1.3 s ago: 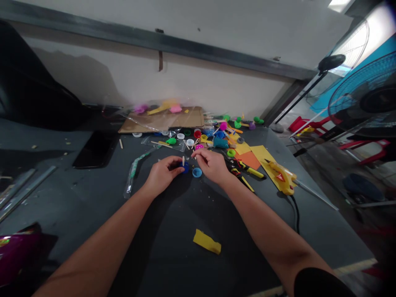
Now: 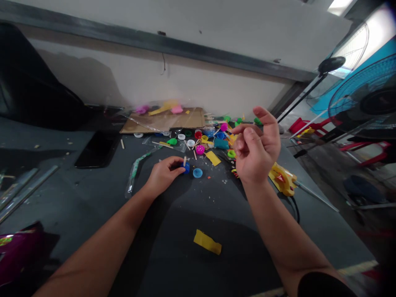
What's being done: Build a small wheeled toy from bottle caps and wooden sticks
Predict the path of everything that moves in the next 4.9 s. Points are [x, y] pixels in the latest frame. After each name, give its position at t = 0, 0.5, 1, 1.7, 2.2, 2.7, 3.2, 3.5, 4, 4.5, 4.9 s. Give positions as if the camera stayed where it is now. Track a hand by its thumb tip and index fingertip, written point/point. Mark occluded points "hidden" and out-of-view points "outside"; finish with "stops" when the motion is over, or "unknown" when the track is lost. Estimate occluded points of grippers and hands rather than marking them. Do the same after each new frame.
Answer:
light blue bottle cap: [197, 173] [197, 173] [197, 173] [197, 173] [197, 173] [197, 173] [197, 173] [197, 173] [197, 173] [207, 160] [213, 161]
right hand: [252, 128]/[256, 107] [278, 133]/[330, 86] [313, 119]/[308, 102] [188, 163]/[192, 166] [190, 164]/[195, 171] [190, 165]/[192, 172] [190, 164]/[192, 172] [188, 163]/[195, 170] [199, 161]/[198, 159] [205, 164]/[204, 163] [195, 158]/[198, 166]

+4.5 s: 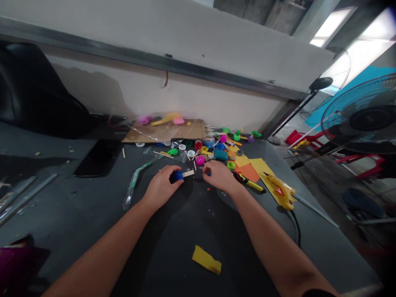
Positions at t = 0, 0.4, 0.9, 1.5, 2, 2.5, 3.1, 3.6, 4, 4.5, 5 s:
light blue bottle cap: [209, 172] [214, 173] [221, 175] stops
right hand: [206, 175]/[204, 174] [196, 169]/[198, 177] [192, 178]/[194, 184] [192, 178]/[193, 183] [192, 178]/[193, 183] [191, 179]/[192, 184] [190, 170]/[190, 182] [194, 165]/[193, 179] [200, 169]/[202, 179] [207, 163]/[206, 170] [191, 182]/[189, 176]

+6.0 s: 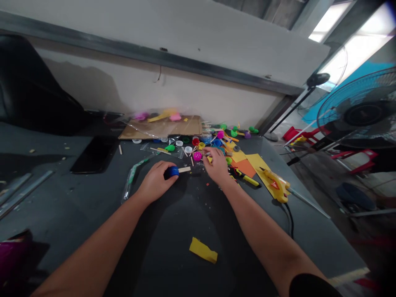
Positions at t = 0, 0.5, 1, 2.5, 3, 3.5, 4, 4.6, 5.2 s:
pink bottle cap: [197, 156] [199, 160] [200, 164] [198, 168] [201, 161] [196, 167] stops
right hand: [204, 157]/[200, 150] [196, 164]/[198, 157] [193, 172]/[196, 160] [197, 172]/[194, 165] [196, 164]/[194, 157] [191, 173]/[193, 166] [192, 177]/[193, 167] [195, 175]/[192, 167] [196, 175]/[193, 168]

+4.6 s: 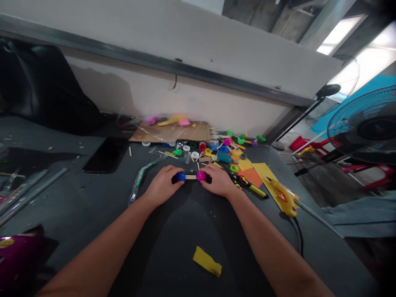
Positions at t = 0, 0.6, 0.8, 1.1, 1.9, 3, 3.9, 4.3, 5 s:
right hand: [202, 181]/[199, 173] [202, 181]/[200, 174] [203, 181]/[200, 174] [203, 181]/[200, 174] [203, 181]/[200, 174] [203, 181]/[200, 174] [195, 181]/[194, 176] [194, 180]/[193, 180] [192, 181]/[191, 177]

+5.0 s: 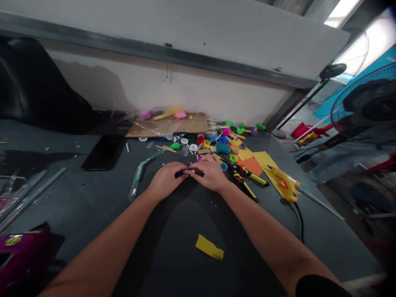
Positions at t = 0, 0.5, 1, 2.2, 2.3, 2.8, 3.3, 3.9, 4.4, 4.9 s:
yellow hot glue gun: [285, 184] [285, 184] [283, 179] [280, 185] [297, 177] [293, 179] [288, 181] stops
right hand: [190, 173]/[189, 169] [235, 128]/[229, 120] [288, 189]/[293, 196] [267, 187]/[267, 191] [285, 179]/[283, 183] [274, 172]/[271, 172] [242, 169]/[243, 171] [264, 192]/[265, 192] [239, 173]/[240, 174] [258, 161]/[261, 170]

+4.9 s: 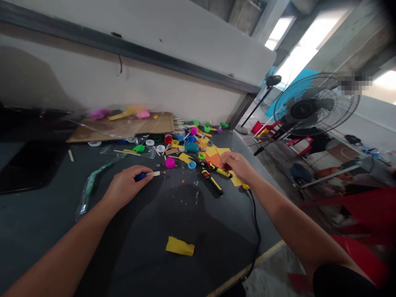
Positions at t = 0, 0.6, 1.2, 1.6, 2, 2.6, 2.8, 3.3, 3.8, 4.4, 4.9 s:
yellow hot glue gun: [246, 185] [246, 185] [246, 185] [246, 185] [246, 185] [246, 185] [246, 185] [246, 185] [246, 185] [251, 172] [189, 168]
black and yellow pliers: [209, 170] [209, 170] [209, 170] [208, 171] [220, 170] [208, 137] [205, 141] [205, 143] stops
right hand: [220, 158]/[223, 166] [214, 165]/[216, 167] [259, 261]/[259, 267] [206, 180]/[212, 164] [215, 175]/[217, 166] [216, 144]/[207, 132] [215, 147]/[205, 138] [212, 150]/[204, 141] [248, 166]/[249, 168] [250, 179]/[250, 182] [195, 169]/[187, 172]

